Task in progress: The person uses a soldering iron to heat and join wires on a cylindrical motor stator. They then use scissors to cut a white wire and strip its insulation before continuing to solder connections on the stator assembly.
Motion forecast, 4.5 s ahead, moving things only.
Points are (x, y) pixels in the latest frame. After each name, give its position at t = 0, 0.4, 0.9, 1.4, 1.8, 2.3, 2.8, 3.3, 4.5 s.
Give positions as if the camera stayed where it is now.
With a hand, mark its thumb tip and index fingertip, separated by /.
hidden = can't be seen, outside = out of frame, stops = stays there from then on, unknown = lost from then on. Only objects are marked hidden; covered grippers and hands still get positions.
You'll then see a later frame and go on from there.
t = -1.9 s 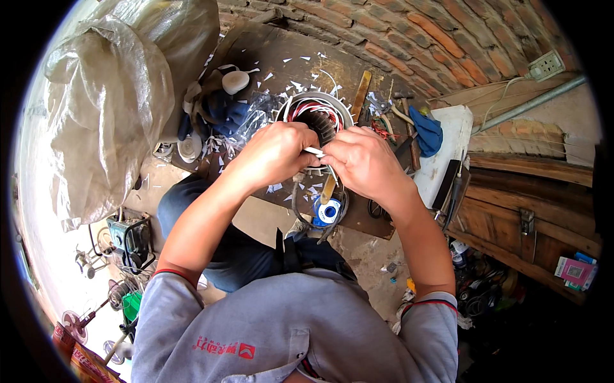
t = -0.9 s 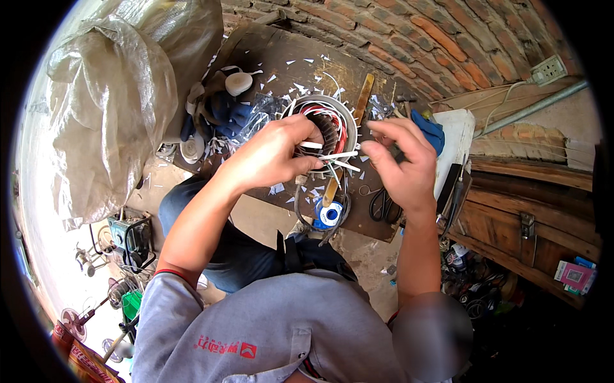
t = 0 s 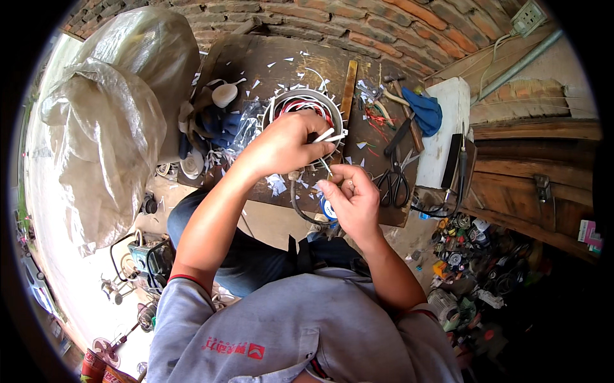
white-sleeved stator lead wires: (326, 137) (314, 133) (319, 135) (321, 136) (321, 136) (322, 136) (326, 136) (323, 139) (319, 141)
short thin white insulating sleeve: (343, 177) (352, 149) (355, 144) (364, 152) (355, 149) (348, 146) (336, 150) (337, 146) (332, 148)
left hand: (329, 148)/(319, 138) (314, 153)/(311, 142) (317, 155)/(314, 144) (319, 154)/(318, 145) (316, 155)/(319, 145) (319, 154)/(319, 144) (319, 154)/(320, 144) (303, 160)/(307, 144) (312, 157)/(307, 146)
right hand: (326, 181)/(332, 171) (334, 145)/(336, 144) (338, 142)/(340, 134) (358, 153)/(358, 143) (352, 151)/(352, 144) (349, 150)/(349, 143) (344, 154)/(345, 147) (339, 147)/(342, 144) (321, 150)/(325, 147)

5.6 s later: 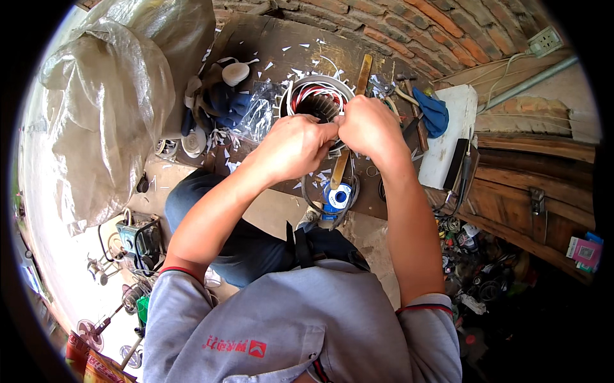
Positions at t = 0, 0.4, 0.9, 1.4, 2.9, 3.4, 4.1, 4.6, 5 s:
blue spool of solder wire: (338, 196) (338, 196) (338, 196) (321, 168) (345, 296) (386, 286) (380, 291) (377, 272) (365, 296)
left hand: (324, 144)/(326, 138) (334, 132)/(333, 127) (297, 212)/(292, 203) (322, 172)/(318, 166) (328, 296)/(327, 283) (373, 290)/(371, 269) (375, 290)/(384, 272) (365, 284)/(370, 264) (359, 299)/(372, 291)
right hand: (343, 123)/(351, 125) (347, 121)/(348, 115) (387, 206)/(384, 214) (356, 253)/(355, 252) (450, 141)/(448, 127) (473, 187)/(474, 158) (422, 266)/(422, 262) (373, 291)/(374, 288) (374, 309)/(380, 282)

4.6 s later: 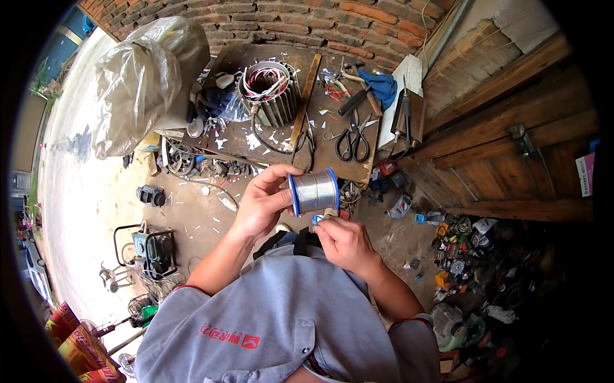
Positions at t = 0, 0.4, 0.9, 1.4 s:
blue spool of solder wire: (314, 192) (313, 229) (433, 119) (417, 104)
left hand: (295, 194)/(299, 175) (303, 228)/(315, 217) (313, 202)/(317, 187) (276, 241)/(274, 241)
right hand: (322, 225)/(322, 222) (320, 240)/(327, 214) (429, 127)/(442, 110) (418, 115)/(423, 85)

